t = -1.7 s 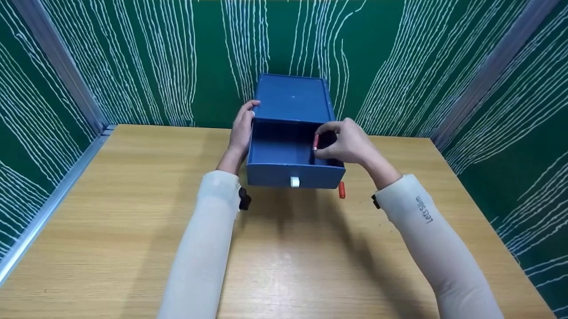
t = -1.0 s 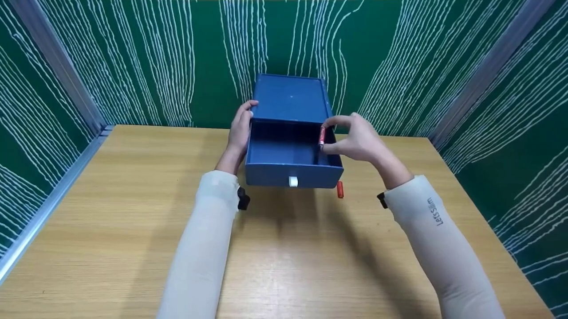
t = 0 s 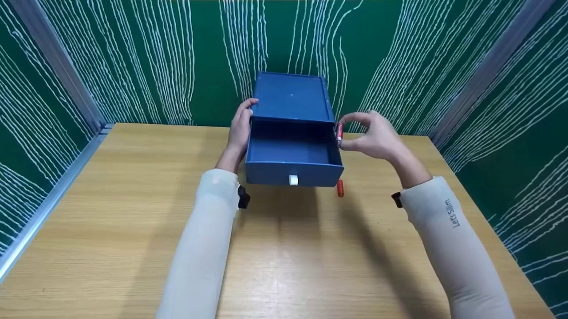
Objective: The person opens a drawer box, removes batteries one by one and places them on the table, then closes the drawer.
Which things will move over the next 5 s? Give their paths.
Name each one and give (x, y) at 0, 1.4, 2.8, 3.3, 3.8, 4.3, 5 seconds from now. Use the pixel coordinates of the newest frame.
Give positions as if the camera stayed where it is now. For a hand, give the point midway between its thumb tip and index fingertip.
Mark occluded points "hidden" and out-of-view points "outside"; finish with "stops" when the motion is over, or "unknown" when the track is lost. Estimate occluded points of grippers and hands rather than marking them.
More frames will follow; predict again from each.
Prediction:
red and black battery: (340, 133) (342, 153) hidden hidden (340, 182) stops
right hand: (349, 134) (352, 154) (346, 170) (344, 175) (344, 178) (343, 182) (344, 185)

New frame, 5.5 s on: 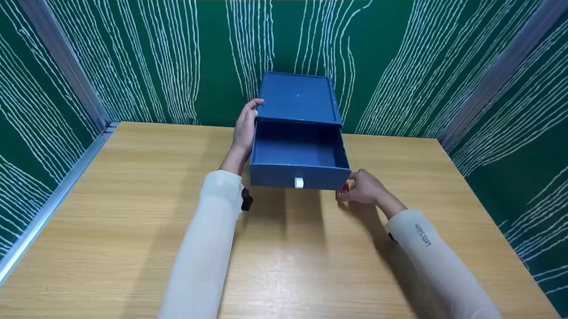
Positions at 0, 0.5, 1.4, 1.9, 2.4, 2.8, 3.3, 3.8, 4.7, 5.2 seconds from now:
right hand: (350, 190) (351, 192) (351, 190) (352, 185) (356, 179) (358, 178) (363, 180) (366, 177) (372, 179) (365, 185)

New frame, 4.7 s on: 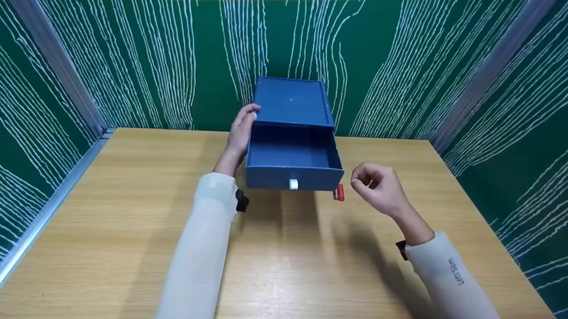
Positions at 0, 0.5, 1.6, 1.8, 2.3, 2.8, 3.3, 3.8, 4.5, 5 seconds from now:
right hand: (364, 179) (357, 185) (333, 199) (329, 201) (321, 196) (312, 193) (310, 189) (308, 187) (308, 182) (308, 175)

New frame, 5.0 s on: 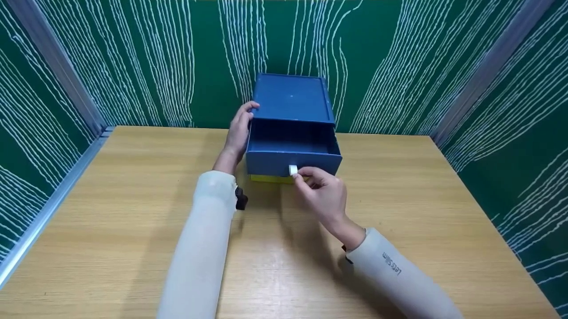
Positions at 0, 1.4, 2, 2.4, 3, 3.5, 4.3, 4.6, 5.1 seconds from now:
blue drawer with white tab: (293, 156) (291, 140) (291, 136) stops
right hand: (308, 173) (305, 154) (305, 148) (304, 145) (303, 140) (303, 139) (300, 163) stops

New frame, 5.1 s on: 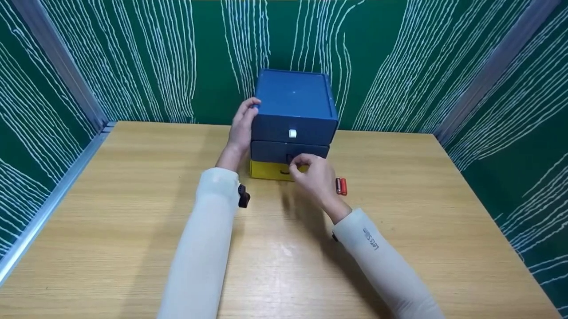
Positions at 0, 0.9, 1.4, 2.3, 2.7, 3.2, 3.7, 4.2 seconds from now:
blue drawer with black loop: (289, 151) (289, 154) (289, 157) (290, 163) (290, 166) (289, 169) (290, 172) (290, 174)
right hand: (303, 164) (303, 171) (303, 174) (304, 183) (304, 186) (304, 191) (303, 195) (304, 197)

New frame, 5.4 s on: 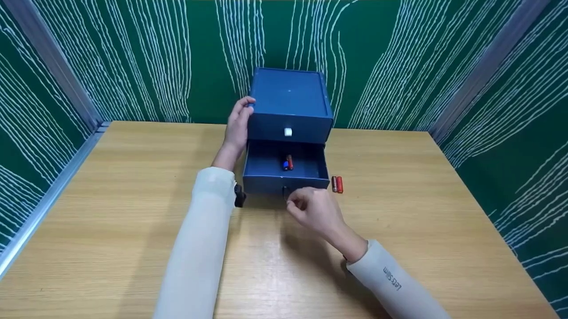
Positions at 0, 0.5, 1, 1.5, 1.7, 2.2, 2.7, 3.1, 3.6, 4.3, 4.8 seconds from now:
right hand: (301, 201) (300, 202) (302, 203) (302, 205) (303, 206) (303, 208) (302, 209) (312, 199) (320, 169) (306, 161) (303, 165)

